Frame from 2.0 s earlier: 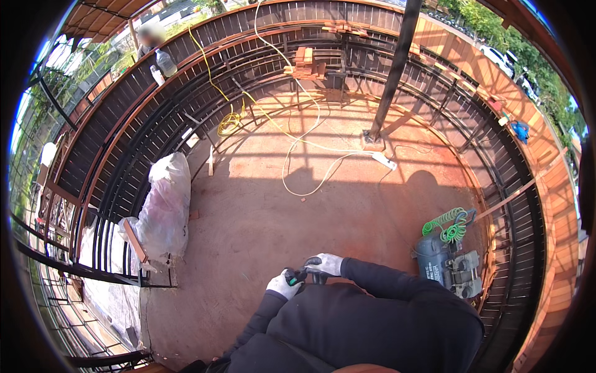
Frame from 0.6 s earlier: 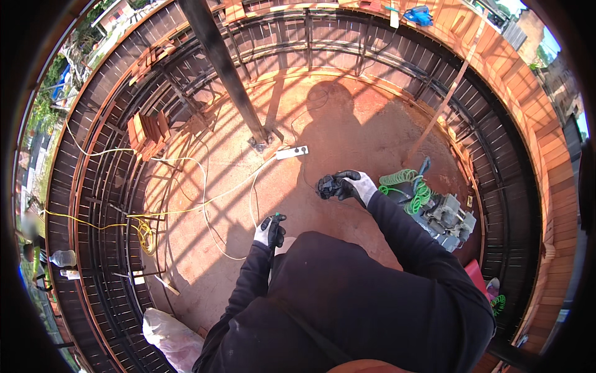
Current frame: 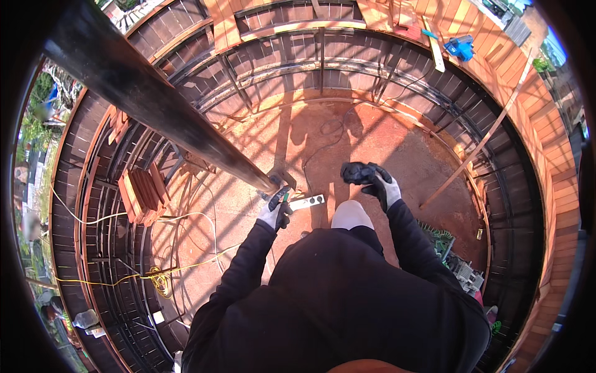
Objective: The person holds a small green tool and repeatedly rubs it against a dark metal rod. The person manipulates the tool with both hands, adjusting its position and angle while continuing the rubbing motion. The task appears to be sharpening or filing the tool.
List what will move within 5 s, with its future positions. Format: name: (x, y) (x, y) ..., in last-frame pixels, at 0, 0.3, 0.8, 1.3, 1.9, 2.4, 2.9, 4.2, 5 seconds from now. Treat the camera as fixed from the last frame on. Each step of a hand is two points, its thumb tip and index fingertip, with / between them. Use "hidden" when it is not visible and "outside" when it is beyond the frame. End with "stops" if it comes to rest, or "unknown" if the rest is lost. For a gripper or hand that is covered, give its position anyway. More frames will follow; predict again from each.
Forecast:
green carpenter pencil: (285, 198) (287, 143) (258, 101) (216, 126) (233, 128) (224, 92) (243, 77) (254, 73) (263, 52)
flat dark metal blade: hidden hidden hidden (147, 91) (152, 101) (161, 81) (223, 62) (253, 60) (269, 47)
crumpled black plastic bag: (356, 173) (369, 73) hidden hidden hidden hidden hidden hidden hidden
left hand: (284, 203)/(287, 191) (289, 145)/(288, 140) (262, 100)/(265, 101) (217, 123)/(218, 123) (234, 125)/(232, 126) (210, 94)/(206, 100) (224, 78)/(220, 85) (261, 67)/(248, 74) (276, 46)/(258, 57)
right hand: (373, 175)/(372, 165) (382, 120)/(382, 122) (261, 56)/(261, 59) (154, 90)/(160, 91) (153, 104)/(161, 106) (172, 76)/(174, 78) (212, 61)/(237, 58) (250, 57)/(254, 62) (267, 47)/(273, 55)

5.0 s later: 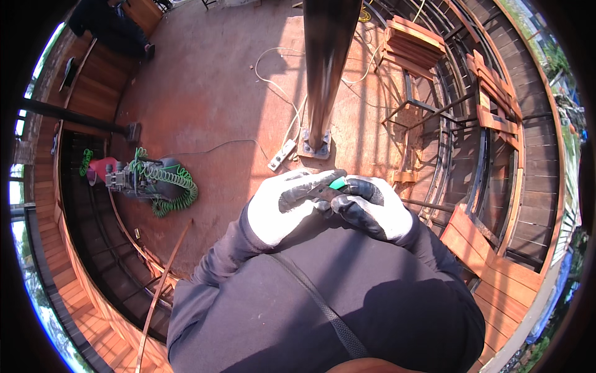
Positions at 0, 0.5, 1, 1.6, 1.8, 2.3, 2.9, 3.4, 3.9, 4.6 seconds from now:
green carpenter pencil: (335, 186) (333, 188) (290, 185) (331, 189) (331, 192) (322, 185) (335, 195) (323, 192) (335, 204) (339, 200)
flat dark metal blade: (326, 193) (325, 196) (447, 134) (322, 199) (323, 201) (363, 172) (326, 203) (351, 186) (328, 212) (336, 211)
left hand: (325, 209)/(337, 173) (317, 212)/(327, 180) (285, 200)/(295, 182) (314, 216)/(329, 190) (314, 220)/(328, 192) (319, 196)/(328, 185) (317, 224)/(328, 198) (317, 200)/(323, 200) (320, 228)/(325, 211) (330, 228)/(333, 210)
right hand: (341, 202)/(327, 198) (340, 204)/(336, 207) (448, 151)/(430, 155) (338, 209)/(323, 205) (340, 210)/(335, 216) (374, 189)/(367, 186) (342, 212)/(332, 210) (367, 194)/(361, 200) (344, 219)/(333, 218) (347, 216)/(337, 222)

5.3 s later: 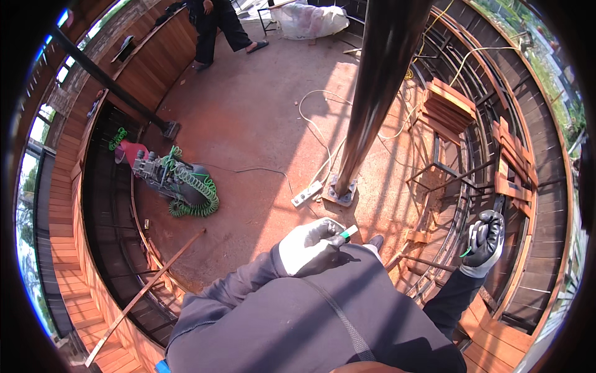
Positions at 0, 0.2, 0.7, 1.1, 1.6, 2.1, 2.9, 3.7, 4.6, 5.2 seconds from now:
green carpenter pencil: (346, 234) (341, 219) (345, 209) (344, 200) (362, 213) (342, 216) (338, 203) (339, 220) (359, 212) (350, 221)
flat dark metal blade: (398, 206) (411, 197) (382, 197) (359, 206) (351, 218) (354, 211) (338, 212) (346, 215) (348, 216) (382, 203)
left hand: (337, 241)/(343, 241) (340, 227)/(347, 225) (337, 218)/(347, 210) (336, 207)/(344, 209) (348, 231)/(359, 219) (330, 228)/(342, 216) (329, 244)/(336, 208) (327, 234)/(337, 221) (345, 231)/(353, 220) (338, 232)/(345, 221)
right hand: (496, 219)/(486, 221) (423, 206)/(410, 214) (391, 206)/(380, 212) (372, 217)/(360, 223) (368, 227)/(354, 232) (377, 210)/(370, 215) (345, 221)/(342, 222) (381, 215)/(370, 216) (361, 221)/(354, 225) (397, 217)/(383, 220)

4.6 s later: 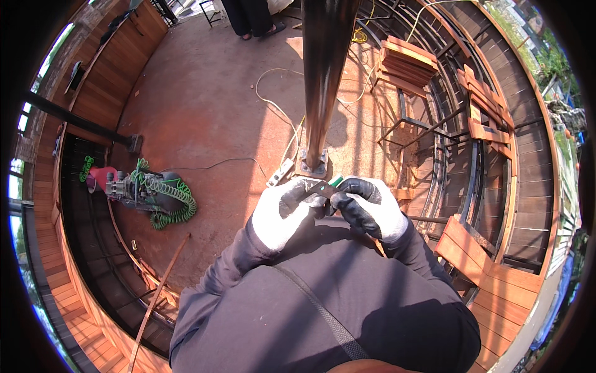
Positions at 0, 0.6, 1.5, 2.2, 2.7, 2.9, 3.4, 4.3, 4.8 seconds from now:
green carpenter pencil: (334, 184) (328, 195) (355, 192) (363, 183) (368, 186) (385, 185) (375, 194) (440, 208) (464, 213)
flat dark metal blade: (324, 190) (358, 170) (350, 191) (353, 188) (459, 182) (381, 183) (454, 189) (481, 240) (477, 222)
left hand: (324, 207)/(330, 194) (317, 210)/(323, 196) (338, 203)/(346, 193) (350, 205)/(352, 195) (359, 189)/(362, 193) (372, 193)/(374, 191) (369, 195)/(371, 197) (471, 216)/(455, 218) (465, 215)/(463, 217)
right hand: (339, 193)/(333, 199) (377, 183)/(363, 188) (378, 197)/(370, 190) (371, 194)/(360, 205) (467, 196)/(454, 197) (399, 193)/(385, 197) (462, 214)/(450, 210) (474, 253)/(472, 247) (473, 234)/(470, 228)

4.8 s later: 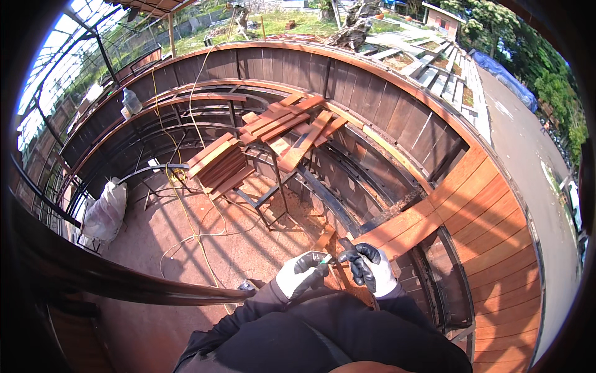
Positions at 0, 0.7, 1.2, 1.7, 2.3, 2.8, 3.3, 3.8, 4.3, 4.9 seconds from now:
green carpenter pencil: (324, 262) (323, 269) (339, 269) (337, 267) (324, 253) (319, 248) (343, 256) (342, 276) (331, 268) (331, 284)
flat dark metal blade: (346, 246) (333, 252) (347, 253) (342, 252) (348, 242) (329, 249) (336, 262) (344, 274) (429, 213) (344, 253)
left hand: (322, 267)/(329, 261) (325, 275)/(332, 276) (340, 274)/(347, 276) (334, 274)/(338, 273) (321, 262)/(327, 252) (317, 253)/(318, 257) (335, 270)/(341, 263) (331, 291)/(342, 274) (330, 274)/(334, 265) (314, 259)/(322, 255)
right hand: (354, 258)/(346, 258) (338, 263)/(335, 261) (353, 266)/(349, 262) (345, 268)/(343, 259) (358, 253)/(349, 253) (334, 255)/(330, 254) (352, 262)/(342, 267) (361, 269)/(353, 275) (437, 224)/(425, 229) (355, 265)/(348, 264)

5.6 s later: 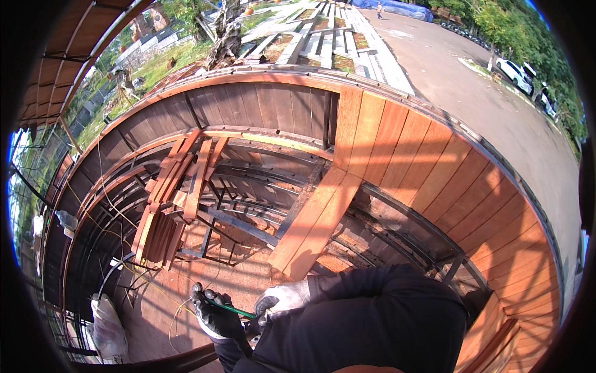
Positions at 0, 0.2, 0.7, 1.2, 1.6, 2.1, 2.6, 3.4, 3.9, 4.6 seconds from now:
green carpenter pencil: (231, 309) (231, 310) (233, 311) (234, 311) (232, 300) (236, 297) (235, 298) (233, 303) stops
left hand: (195, 300)/(196, 286) (195, 301)/(199, 291) (199, 303)/(203, 293) (204, 307)/(209, 296) (220, 302)/(232, 289) (222, 299)/(237, 285) (222, 301)/(235, 287) (221, 306)/(229, 291) (218, 303)/(228, 292) (215, 301)/(222, 293)

